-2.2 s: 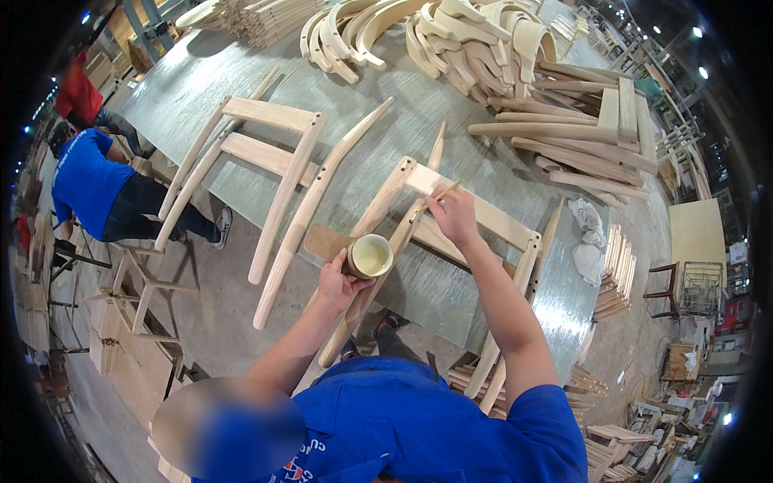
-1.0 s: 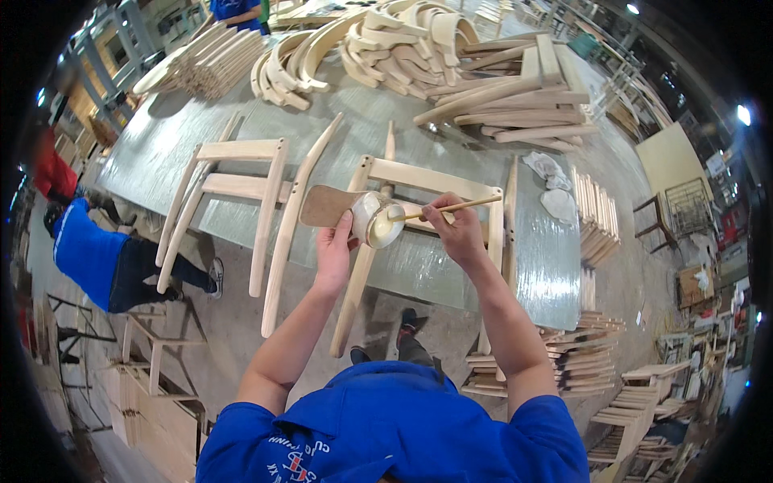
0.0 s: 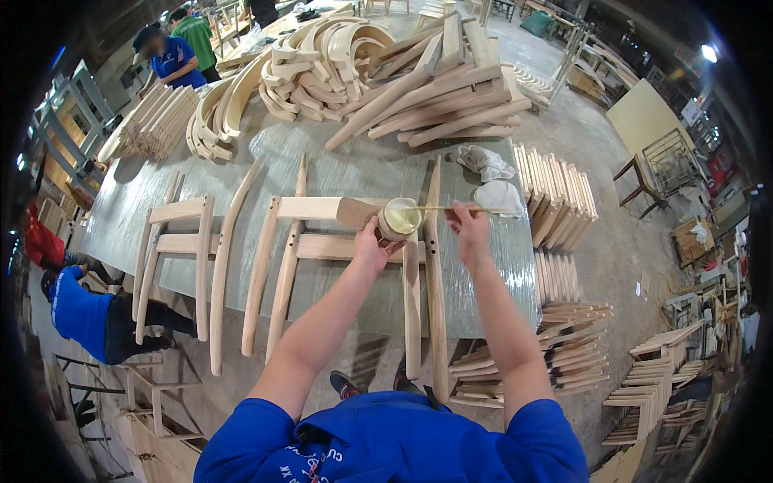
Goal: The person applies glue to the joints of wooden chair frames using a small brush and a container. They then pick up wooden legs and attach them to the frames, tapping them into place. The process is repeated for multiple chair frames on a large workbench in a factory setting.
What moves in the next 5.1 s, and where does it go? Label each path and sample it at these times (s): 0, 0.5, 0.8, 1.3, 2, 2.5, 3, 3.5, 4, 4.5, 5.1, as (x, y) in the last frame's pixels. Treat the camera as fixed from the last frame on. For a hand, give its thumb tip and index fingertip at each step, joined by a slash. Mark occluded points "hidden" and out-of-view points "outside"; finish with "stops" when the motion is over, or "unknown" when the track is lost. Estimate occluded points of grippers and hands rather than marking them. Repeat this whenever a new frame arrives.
glue cup with cardboard base: (397, 219) (385, 232) (382, 258) (370, 289) (369, 296) (368, 296) (360, 272) (379, 231) (402, 231) (403, 249) (387, 297)
thin glue brush: (459, 209) (450, 186) (443, 189) (435, 181) (426, 176) (414, 184) (419, 183) (443, 210) (461, 231) (488, 218) (458, 224)
left hand: (372, 218)/(382, 218) (363, 235)/(375, 233) (359, 260)/(372, 257) (347, 289)/(363, 288) (346, 296)/(359, 295) (346, 296)/(359, 294) (335, 270)/(347, 267) (349, 226)/(355, 221) (377, 229)/(383, 227) (377, 249)/(389, 247) (363, 294)/(378, 293)
right hand: (454, 202)/(456, 207) (441, 183)/(446, 187) (433, 187)/(440, 190) (425, 182)/(432, 184) (414, 184)/(419, 182) (409, 191)/(414, 191) (412, 192)/(419, 189) (426, 207)/(427, 215) (462, 227)/(462, 229) (478, 215)/(479, 217) (447, 231)/(453, 230)

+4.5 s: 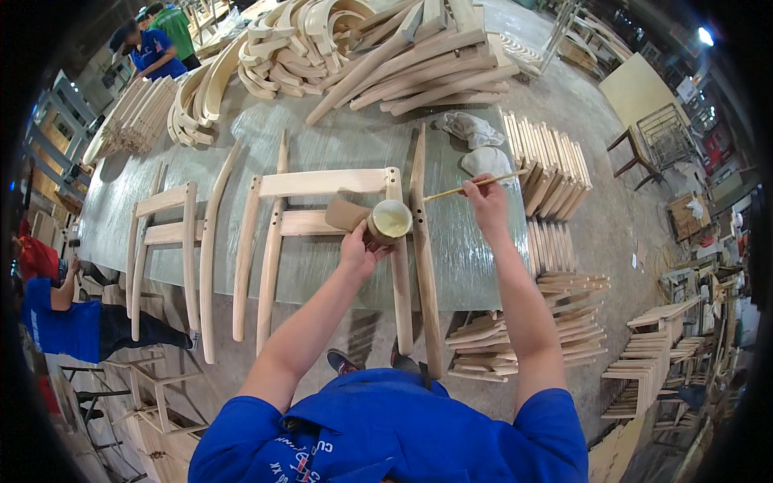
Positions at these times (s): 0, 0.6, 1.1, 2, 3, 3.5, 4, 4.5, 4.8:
glue cup with cardboard base: (388, 221) (373, 271) (370, 276) (367, 286) (364, 291) (371, 290) (368, 294) (343, 285) (418, 230)
thin glue brush: (475, 185) (443, 193) (436, 193) (433, 193) (459, 194) (463, 214) (422, 204) (456, 206) (496, 229)
left hand: (361, 222)/(373, 220) (350, 270)/(364, 268) (346, 275)/(362, 273) (343, 283)/(358, 282) (340, 287)/(354, 286) (344, 286)/(356, 284) (342, 291)/(356, 287) (323, 283)/(336, 279) (398, 217)/(403, 221)
right hand: (463, 182)/(465, 184) (433, 200)/(438, 199) (428, 197)/(434, 196) (424, 198)/(429, 196) (448, 194)/(451, 196) (458, 206)/(459, 210) (420, 211)/(427, 208) (450, 212)/(446, 208) (517, 250)/(511, 242)

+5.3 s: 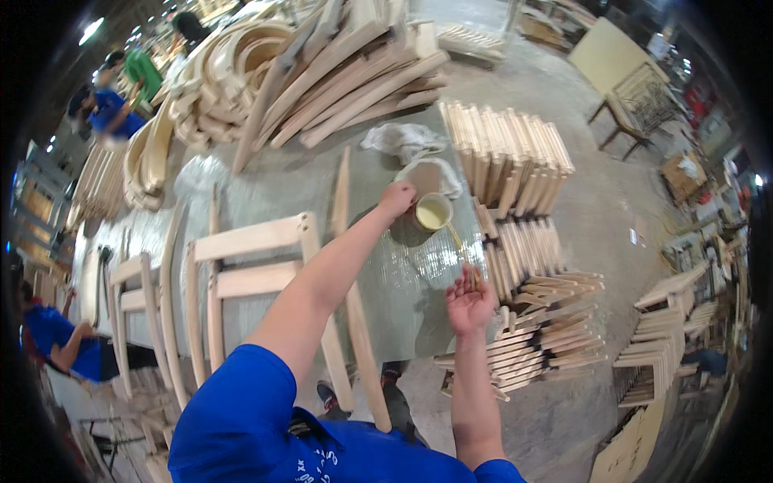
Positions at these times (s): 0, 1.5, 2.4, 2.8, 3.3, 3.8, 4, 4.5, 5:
glue cup with cardboard base: (431, 211) (412, 227) stops
thin glue brush: (461, 249) hidden hidden hidden hidden hidden hidden hidden (439, 256)
stacked pair of wooden chair frames: (135, 298) (114, 304) (106, 313) stops
stacked pair of wooden chair frames: (260, 278) (260, 278) (260, 279) (203, 297) (184, 286) (197, 278) (188, 284) (200, 279) (186, 286)
left hand: (412, 189)/(413, 194) (163, 372)/(164, 372) (236, 389)/(230, 386) (195, 394)/(193, 392) (166, 379)/(163, 379) (157, 360)/(157, 359) (156, 355)/(156, 355) (165, 371)/(171, 371) (269, 381)/(286, 378)
right hand: (480, 277)/(474, 265) (216, 327)/(216, 326) (376, 370)/(383, 371) (302, 382)/(312, 382) (307, 393)/(316, 392) (324, 401)/(332, 401) (312, 397)/(320, 397) (355, 417)/(360, 419) (432, 420)/(434, 419)

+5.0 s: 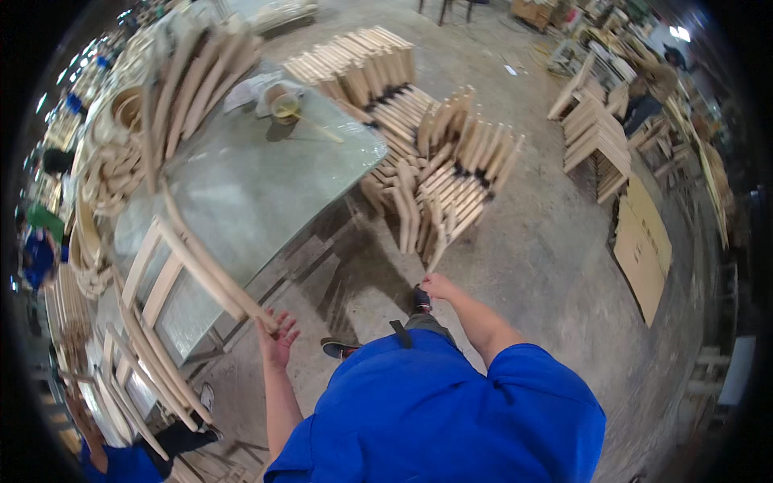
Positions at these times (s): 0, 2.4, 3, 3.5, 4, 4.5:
stacked pair of wooden chair frames: (123, 392) (123, 392) (123, 392) (123, 392) (123, 392) (120, 372)
H-shaped wooden chair back-leg frame: (449, 229) (283, 171) (212, 160) (228, 168) (239, 169) (238, 167)
left hand: (256, 314)/(273, 309) (279, 247)/(280, 250) (291, 267)/(264, 260) (243, 338)/(237, 342) (194, 405)/(189, 412) (187, 406)/(185, 413)
right hand: (425, 281)/(428, 282) (357, 103)/(354, 58) (221, 77)/(211, 72) (256, 98)/(250, 90) (269, 103)/(267, 86) (253, 102)/(256, 85)

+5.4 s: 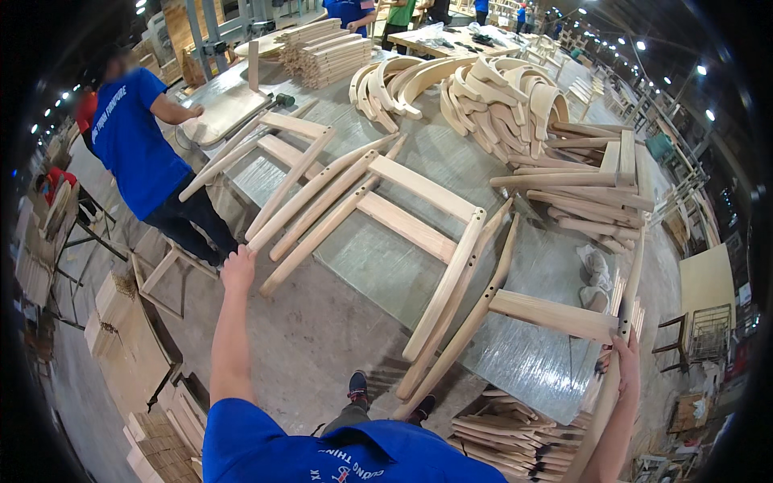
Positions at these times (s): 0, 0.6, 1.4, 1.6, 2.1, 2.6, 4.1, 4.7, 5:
stacked pair of wooden chair frames: (407, 226) (407, 226) (390, 219) stops
H-shaped wooden chair back-leg frame: (553, 315) (557, 313) (549, 316) (541, 317) (513, 315) (508, 314) (517, 320) stops
U-shaped wooden chair front-leg frame: hidden hidden hidden hidden hidden hidden (563, 7) (561, 277) (539, 289)
left hand: (255, 254)/(243, 253) (275, 243)/(264, 238) (285, 267)/(269, 253) (323, 299)/(315, 280) (382, 386)/(380, 388) (391, 391)/(379, 395) (563, 86)/(552, 76) (469, 299)/(462, 291) (452, 311)/(442, 297)
right hand: (617, 337)/(625, 321) (620, 334)/(626, 317) (613, 340)/(619, 324) (602, 343)/(609, 329) (566, 347)/(572, 336) (552, 356)/(568, 341) (543, 378)/(563, 360) (580, 399)/(594, 374) (559, 403)/(578, 380)

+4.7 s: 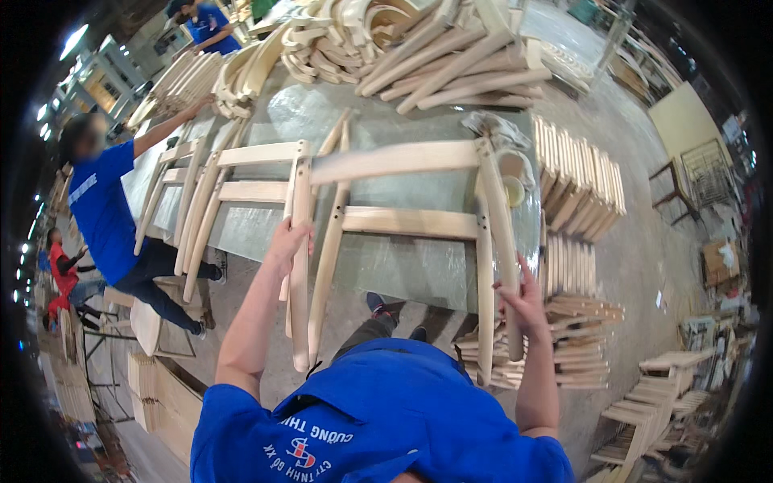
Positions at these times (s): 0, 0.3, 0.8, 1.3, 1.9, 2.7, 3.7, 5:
glue cup with cardboard base: (512, 191) (512, 191) (512, 191) (512, 191) (512, 191) (443, 190) (267, 245) (300, 255)
thin glue brush: (507, 224) (507, 224) (507, 224) (507, 224) (508, 226) (553, 212) (303, 216) (321, 149)
U-shaped wooden chair front-leg frame: (396, 161) (398, 184) (389, 184) (402, 177) (395, 177) stops
left hand: (311, 227)/(307, 222) (325, 243)/(317, 235) (323, 245)/(309, 224) (359, 232)/(360, 212) (496, 159)/(490, 154) (432, 168)/(453, 173) (245, 243)/(261, 235) (280, 258)/(297, 247)
right hand: (504, 288)/(519, 251) (493, 298)/(509, 264) (486, 280)/(487, 254) (508, 273)/(511, 262) (509, 256)/(500, 241) (574, 226)/(566, 218) (327, 199)/(324, 202) (324, 153)/(332, 152)

